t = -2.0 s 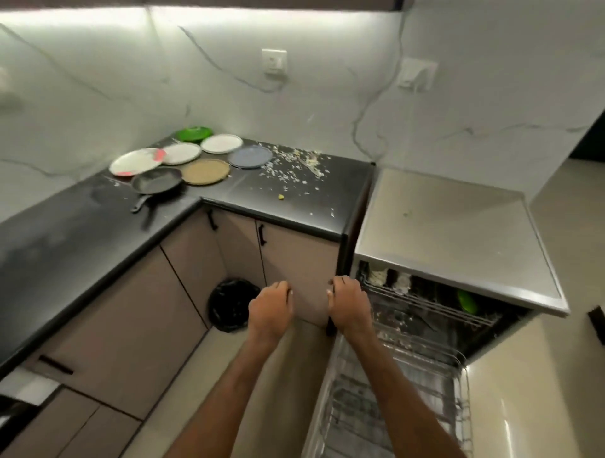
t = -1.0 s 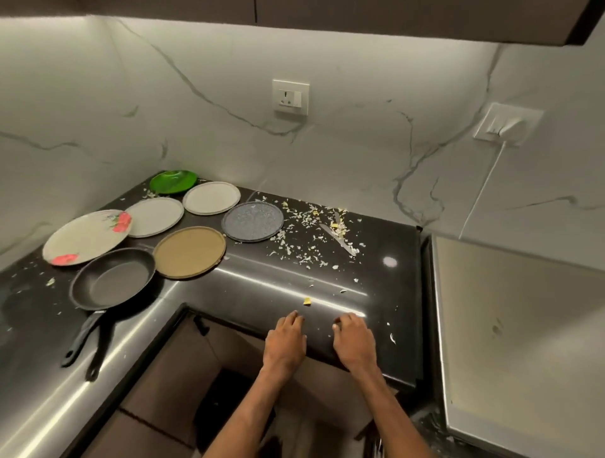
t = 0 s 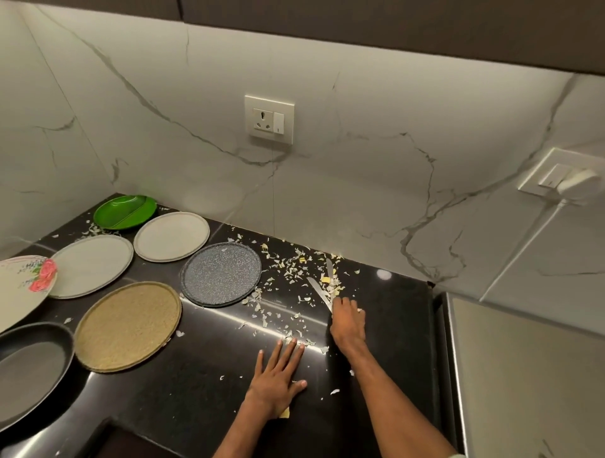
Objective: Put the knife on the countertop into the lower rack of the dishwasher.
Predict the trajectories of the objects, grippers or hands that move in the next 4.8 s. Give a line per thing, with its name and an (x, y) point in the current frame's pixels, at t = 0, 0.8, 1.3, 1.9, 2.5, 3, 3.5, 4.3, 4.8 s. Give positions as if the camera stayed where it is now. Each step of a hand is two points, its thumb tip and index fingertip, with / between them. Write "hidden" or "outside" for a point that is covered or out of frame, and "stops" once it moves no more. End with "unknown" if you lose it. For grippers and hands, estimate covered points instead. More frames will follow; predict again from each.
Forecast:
steel table knife: (324, 297) (338, 357) outside outside hidden outside outside outside outside
left hand: (303, 390)/(295, 364) (324, 391)/(330, 391) outside outside unknown
right hand: (338, 317)/(336, 301) (334, 379)/(335, 375) outside outside unknown

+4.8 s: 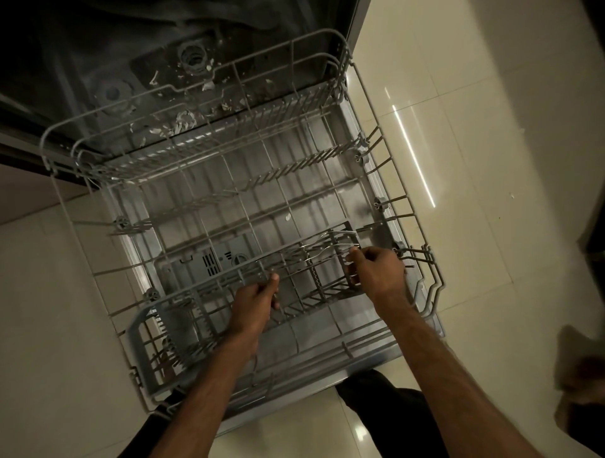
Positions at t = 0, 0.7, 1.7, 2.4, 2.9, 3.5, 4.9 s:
left hand: (274, 274)/(282, 294) (217, 330)/(220, 357) unknown
right hand: (355, 248)/(350, 256) (324, 305)/(320, 322) unknown

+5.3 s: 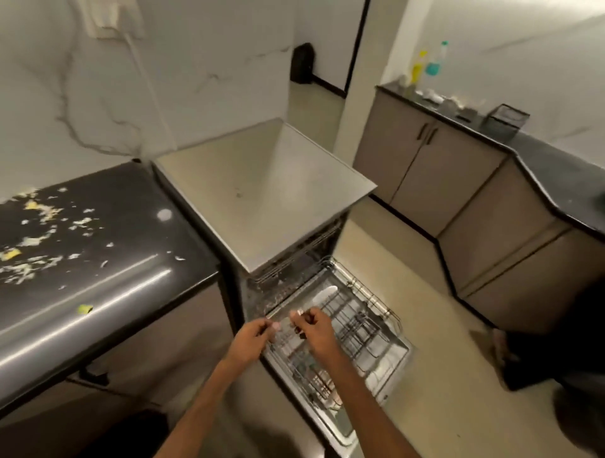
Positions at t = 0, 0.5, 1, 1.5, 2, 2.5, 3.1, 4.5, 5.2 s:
steel table knife: (304, 309) (392, 352) (413, 351) (390, 334) (366, 332) (361, 333) (362, 338) hidden hidden
left hand: (276, 327)/(276, 337) (364, 366)/(369, 375) (390, 364)/(397, 369) (371, 353)/(377, 357) (354, 345)/(358, 347) (348, 345)/(353, 347) (346, 344)/(351, 347) (346, 343)/(338, 338) (331, 341)/(327, 342)
right hand: (289, 314)/(300, 325) (406, 341)/(401, 350) (435, 343)/(429, 348) (406, 321)/(405, 327) (377, 321)/(377, 326) (370, 321)/(371, 324) (369, 323)/(370, 327) (358, 327)/(352, 315) (339, 327)/(325, 317)

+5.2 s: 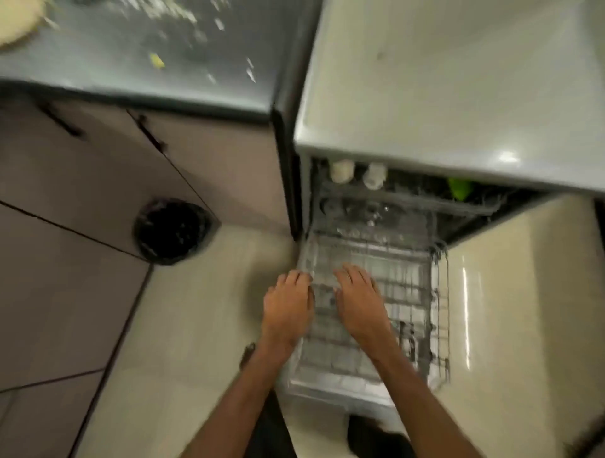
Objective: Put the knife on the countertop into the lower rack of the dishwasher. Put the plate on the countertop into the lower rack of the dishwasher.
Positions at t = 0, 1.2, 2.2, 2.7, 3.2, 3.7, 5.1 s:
tan speckled plate: (14, 16) (14, 16) (14, 16) outside outside outside (352, 174)
left hand: (308, 290)/(308, 288) outside outside outside outside outside (306, 139)/(320, 121)
right hand: (339, 293)/(337, 268) outside (20, 5)/(34, 14) outside/(34, 13) outside outside (378, 201)/(393, 199)

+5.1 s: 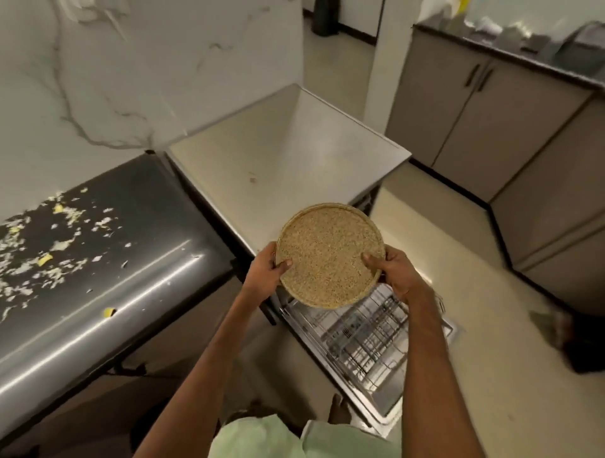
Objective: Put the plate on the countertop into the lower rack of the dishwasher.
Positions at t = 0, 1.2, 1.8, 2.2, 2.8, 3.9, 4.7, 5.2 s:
tan speckled plate: (330, 255) (363, 296) (324, 306) (312, 317) (302, 315) (315, 321) stops
left hand: (292, 261)/(287, 246) (326, 336)/(311, 319) (328, 345)/(315, 327) (324, 345)/(308, 334) (328, 338)/(316, 326) (324, 343)/(311, 333) (329, 360)/(308, 350) (292, 393)/(259, 382)
right hand: (362, 257)/(362, 248) (374, 295)/(372, 289) (332, 305)/(331, 298) (317, 311)/(314, 302) (310, 316)/(305, 299) (343, 325)/(341, 322) (342, 331)/(335, 320) (306, 366)/(290, 341)

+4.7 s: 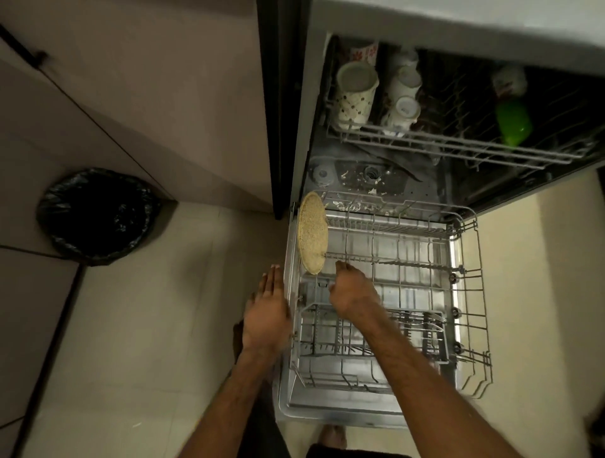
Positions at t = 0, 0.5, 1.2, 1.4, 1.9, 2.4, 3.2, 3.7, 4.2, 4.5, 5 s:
gray speckled plate: hidden outside outside outside outside outside outside outside hidden (236, 237) outside
left hand: (285, 299)/(272, 263) (116, 278)/(68, 188) unknown
right hand: (335, 287)/(339, 266) (196, 263)/(222, 190) unknown

